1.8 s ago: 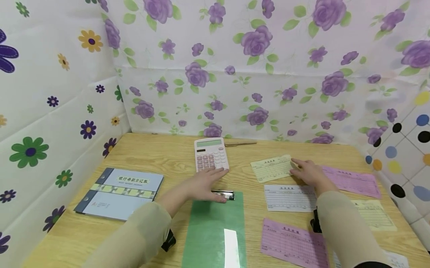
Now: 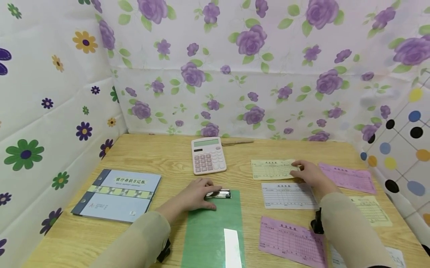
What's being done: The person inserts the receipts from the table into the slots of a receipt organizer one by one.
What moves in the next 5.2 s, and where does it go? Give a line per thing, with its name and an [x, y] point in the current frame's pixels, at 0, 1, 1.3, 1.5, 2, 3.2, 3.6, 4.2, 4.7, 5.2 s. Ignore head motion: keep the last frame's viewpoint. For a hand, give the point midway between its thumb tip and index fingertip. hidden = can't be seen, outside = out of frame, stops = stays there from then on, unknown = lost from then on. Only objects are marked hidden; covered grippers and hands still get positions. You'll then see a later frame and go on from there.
yellow paper receipt: [275, 170] [276, 165] [266, 169] [258, 178] [245, 198] [215, 217] [213, 217] [212, 214] [212, 211] [211, 209]
left hand: [217, 196] [211, 195] [211, 194] [211, 193] [211, 193] [213, 192] [213, 192] [212, 190] stops
right hand: [286, 167] [289, 157] [280, 160] [272, 167] [257, 181] [228, 203] [226, 206] [226, 205] [225, 202] [225, 200]

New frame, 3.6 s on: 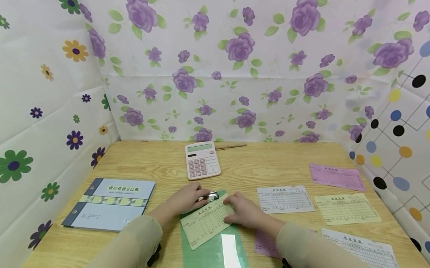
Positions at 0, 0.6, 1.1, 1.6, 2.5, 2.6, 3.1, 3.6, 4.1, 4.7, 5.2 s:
yellow paper receipt: [208, 221] [208, 213] [210, 210] [208, 208] [204, 207] stops
green clipboard with metal clip: [213, 239] [213, 236] [214, 233] [214, 231] [214, 228] stops
right hand: [221, 209] [221, 208] [220, 206] [219, 203] [231, 197] [238, 197] [274, 193] [295, 197] [295, 198] [293, 196] [295, 192]

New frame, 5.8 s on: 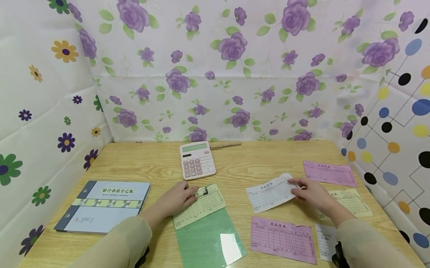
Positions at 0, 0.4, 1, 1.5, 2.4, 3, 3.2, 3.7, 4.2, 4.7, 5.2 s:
white paper receipt: [273, 193] [267, 187] [241, 194] [223, 207] [202, 216] [200, 216] [201, 217] [199, 213] [198, 212] [198, 207] [199, 207]
green clipboard with metal clip: [207, 228] [207, 228] [207, 229] [207, 233] [209, 235] [210, 235] [210, 236] [209, 233] [208, 231] stops
right hand: [284, 184] [279, 177] [253, 182] [236, 190] [216, 198] [214, 200] [214, 201] [212, 202] [211, 201] [211, 197] [216, 195]

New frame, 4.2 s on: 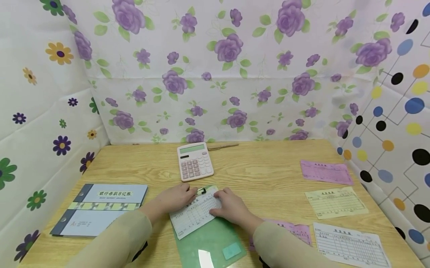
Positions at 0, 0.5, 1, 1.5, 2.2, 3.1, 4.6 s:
pink paper receipt: [292, 230] [292, 230] [292, 230] [292, 230] [281, 239] [272, 217] [270, 206]
right hand: [209, 202] [209, 198] [214, 195] [236, 199] [263, 213] [262, 198] [279, 203]

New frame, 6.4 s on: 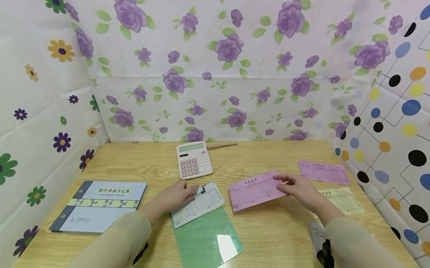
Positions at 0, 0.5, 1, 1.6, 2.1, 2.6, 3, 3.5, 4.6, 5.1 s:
pink paper receipt: [257, 191] [236, 201] [213, 209] [199, 214] [198, 215] [198, 215] [197, 213] [197, 207] [198, 204] [198, 204]
green clipboard with metal clip: [205, 227] [205, 228] [206, 236] [207, 233] [208, 233] [208, 233] [209, 231] [208, 227] stops
right hand: [270, 181] [247, 189] [227, 192] [213, 197] [212, 201] [209, 202] [209, 200] [208, 195] [222, 190] [250, 195]

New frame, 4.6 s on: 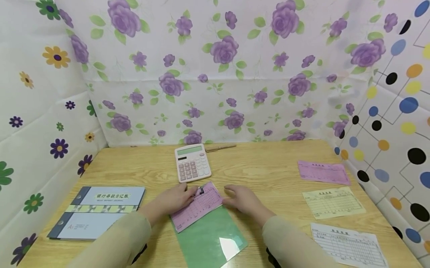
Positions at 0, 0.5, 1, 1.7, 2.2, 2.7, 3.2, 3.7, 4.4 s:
white paper receipt: [347, 245] [347, 245] [347, 245] [324, 246] [303, 237] [272, 222] [267, 218] [272, 214] [268, 215]
right hand: [221, 192] [249, 197] [279, 206] [291, 217] [271, 210] [247, 202] [249, 198] [286, 210] [285, 211]

